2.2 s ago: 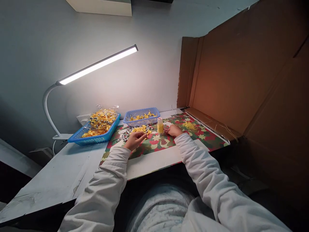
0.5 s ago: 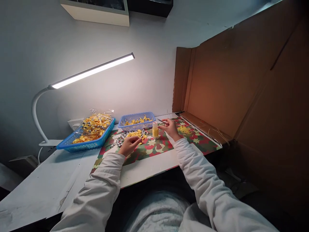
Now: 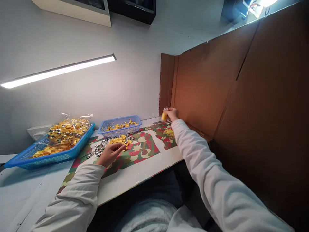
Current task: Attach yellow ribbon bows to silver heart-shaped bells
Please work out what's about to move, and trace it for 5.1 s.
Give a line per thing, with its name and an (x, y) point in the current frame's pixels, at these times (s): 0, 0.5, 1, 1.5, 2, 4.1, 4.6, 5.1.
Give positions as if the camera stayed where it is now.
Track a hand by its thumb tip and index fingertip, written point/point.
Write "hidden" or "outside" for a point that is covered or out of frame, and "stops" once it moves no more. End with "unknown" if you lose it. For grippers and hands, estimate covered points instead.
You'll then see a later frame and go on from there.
yellow thread spool: (165, 115) (184, 118) stops
red thread snips: (168, 109) (186, 111) (155, 132) hidden hidden (153, 139) stops
left hand: (126, 147)/(124, 152) (127, 147)/(124, 152) (122, 143)/(121, 148) (120, 142)/(120, 147) (105, 133)/(113, 131) unknown
right hand: (163, 112)/(165, 110) (183, 114)/(186, 114) (156, 133)/(157, 133) (130, 149)/(130, 143) (135, 140)/(143, 146) unknown

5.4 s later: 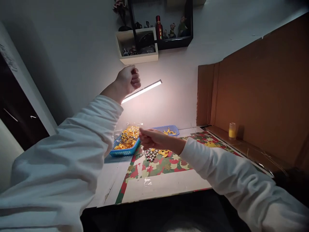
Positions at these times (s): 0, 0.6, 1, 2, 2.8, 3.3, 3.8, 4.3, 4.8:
length of yellow thread: hidden hidden hidden hidden (210, 126) (164, 127) (163, 150) (173, 150) hidden
right hand: (138, 128)/(146, 136) (162, 126)/(176, 126) (145, 139)/(159, 136) (194, 128)/(201, 130) unknown

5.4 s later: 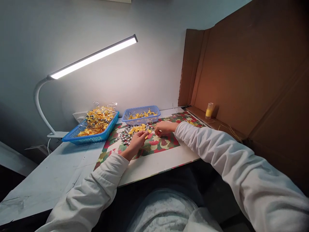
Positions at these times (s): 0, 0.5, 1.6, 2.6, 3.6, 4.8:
length of yellow thread: hidden hidden (145, 128) (149, 128) (153, 130) (153, 133)
left hand: (151, 132)/(147, 136) (152, 132)/(148, 137) (146, 128)/(145, 131) (147, 129)/(145, 126) (151, 133)/(152, 136) (154, 136)/(152, 139)
right hand: (160, 136)/(159, 137) (158, 137)/(160, 137) (144, 131)/(145, 133) (151, 130)/(150, 132) (154, 129)/(153, 128) (152, 132)/(153, 136)

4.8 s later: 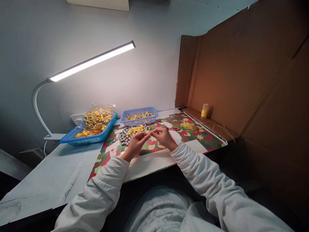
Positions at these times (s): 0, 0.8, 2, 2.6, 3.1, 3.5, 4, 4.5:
length of yellow thread: (150, 133) (149, 135) (150, 170) stops
left hand: (151, 136)/(149, 139) (149, 134)/(148, 137) (147, 167)/(144, 183) stops
right hand: (149, 132)/(151, 136) (147, 137)/(149, 138) (149, 171)/(160, 185) (149, 173)/(160, 183) stops

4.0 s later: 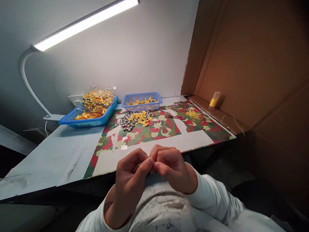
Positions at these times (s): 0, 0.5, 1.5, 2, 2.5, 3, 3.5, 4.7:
length of yellow thread: (154, 162) (154, 162) (154, 150) (154, 113) (150, 103) (152, 112) (152, 116) (143, 90)
left hand: (151, 157)/(150, 172) (152, 157)/(149, 171) (156, 148)/(150, 159) (157, 115)/(151, 122) (150, 110)/(149, 103) (154, 112)/(151, 119) (151, 114)/(151, 121) (145, 86)/(144, 97)
right hand: (153, 164)/(165, 176) (154, 165)/(165, 176) (155, 148)/(154, 151) (154, 111)/(156, 117) (153, 101)/(157, 109) (155, 112)/(156, 118) (154, 117)/(155, 125) (142, 88)/(146, 103)

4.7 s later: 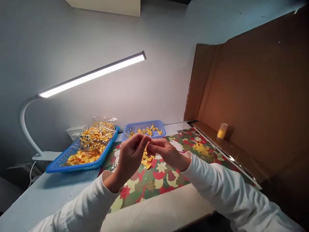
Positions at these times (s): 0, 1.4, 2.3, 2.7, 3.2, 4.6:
length of yellow thread: (149, 142) (145, 135) stops
left hand: (151, 137)/(149, 147) (144, 133)/(142, 142) stops
right hand: (148, 144)/(152, 156) (144, 134)/(144, 138) stops

